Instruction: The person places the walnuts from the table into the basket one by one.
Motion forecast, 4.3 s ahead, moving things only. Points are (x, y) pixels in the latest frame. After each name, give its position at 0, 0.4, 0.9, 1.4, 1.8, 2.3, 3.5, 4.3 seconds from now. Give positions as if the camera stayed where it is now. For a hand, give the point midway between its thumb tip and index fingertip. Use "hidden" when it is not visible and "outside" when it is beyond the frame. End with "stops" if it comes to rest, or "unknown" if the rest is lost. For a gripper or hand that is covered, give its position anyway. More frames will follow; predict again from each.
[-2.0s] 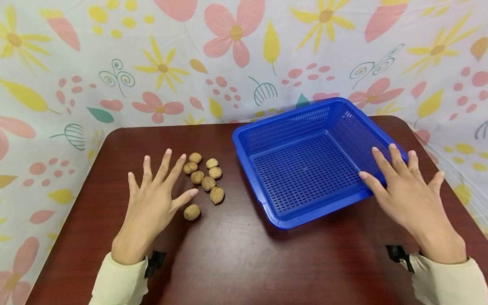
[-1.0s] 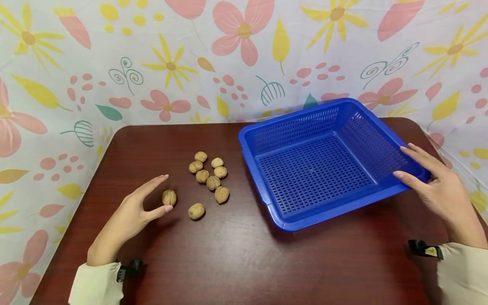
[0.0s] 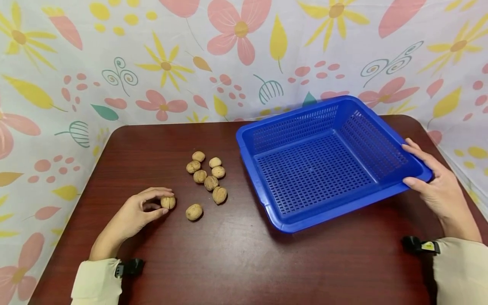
brown walnut: (168, 202) (168, 203) (170, 199) (212, 179) (278, 162) (343, 150) (364, 174) (366, 177)
left hand: (179, 203) (180, 204) (180, 200) (221, 179) (287, 163) (353, 150) (377, 175) (381, 178)

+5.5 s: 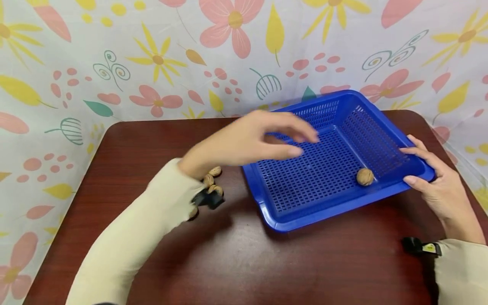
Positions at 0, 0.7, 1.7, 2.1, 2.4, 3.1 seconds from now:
brown walnut: (189, 211) (189, 211) (188, 205) (213, 164) (281, 131) (369, 114)
left hand: (317, 149) (201, 201) (200, 206) (227, 165) (295, 132) (381, 114)

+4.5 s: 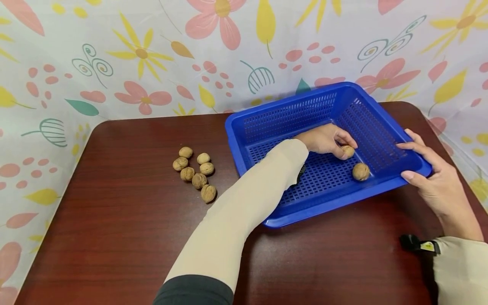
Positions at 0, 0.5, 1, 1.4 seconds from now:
left hand: (359, 153) (359, 152) (360, 145) (368, 116)

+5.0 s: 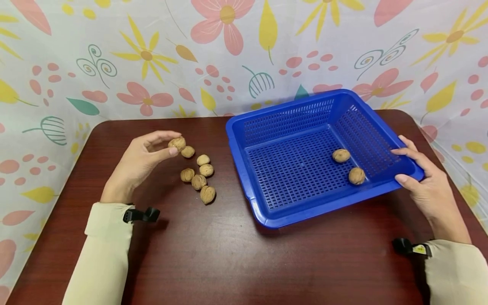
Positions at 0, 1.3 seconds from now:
brown walnut: (177, 144) (332, 96)
left hand: (189, 143) (342, 93)

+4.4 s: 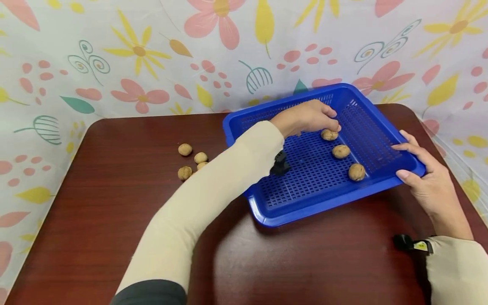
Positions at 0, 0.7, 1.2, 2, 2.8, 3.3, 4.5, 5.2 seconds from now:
brown walnut: (185, 149) (185, 149) (185, 149) (184, 151) (178, 151) (202, 125) (334, 153) (331, 176)
left hand: (349, 122) (216, 127) (189, 144) (195, 150) (189, 149) (213, 123) (348, 153) (344, 176)

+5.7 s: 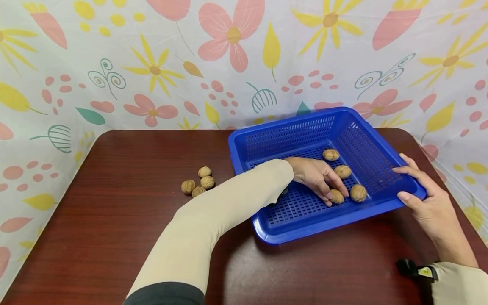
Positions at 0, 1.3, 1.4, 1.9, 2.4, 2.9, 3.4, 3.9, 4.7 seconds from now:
brown walnut: (188, 186) (188, 186) (188, 186) (188, 186) (188, 186) (188, 186) (187, 185) (169, 159) (289, 126)
left hand: (347, 197) (285, 161) (259, 168) (191, 177) (191, 180) (198, 184) (197, 185) (180, 156) (299, 123)

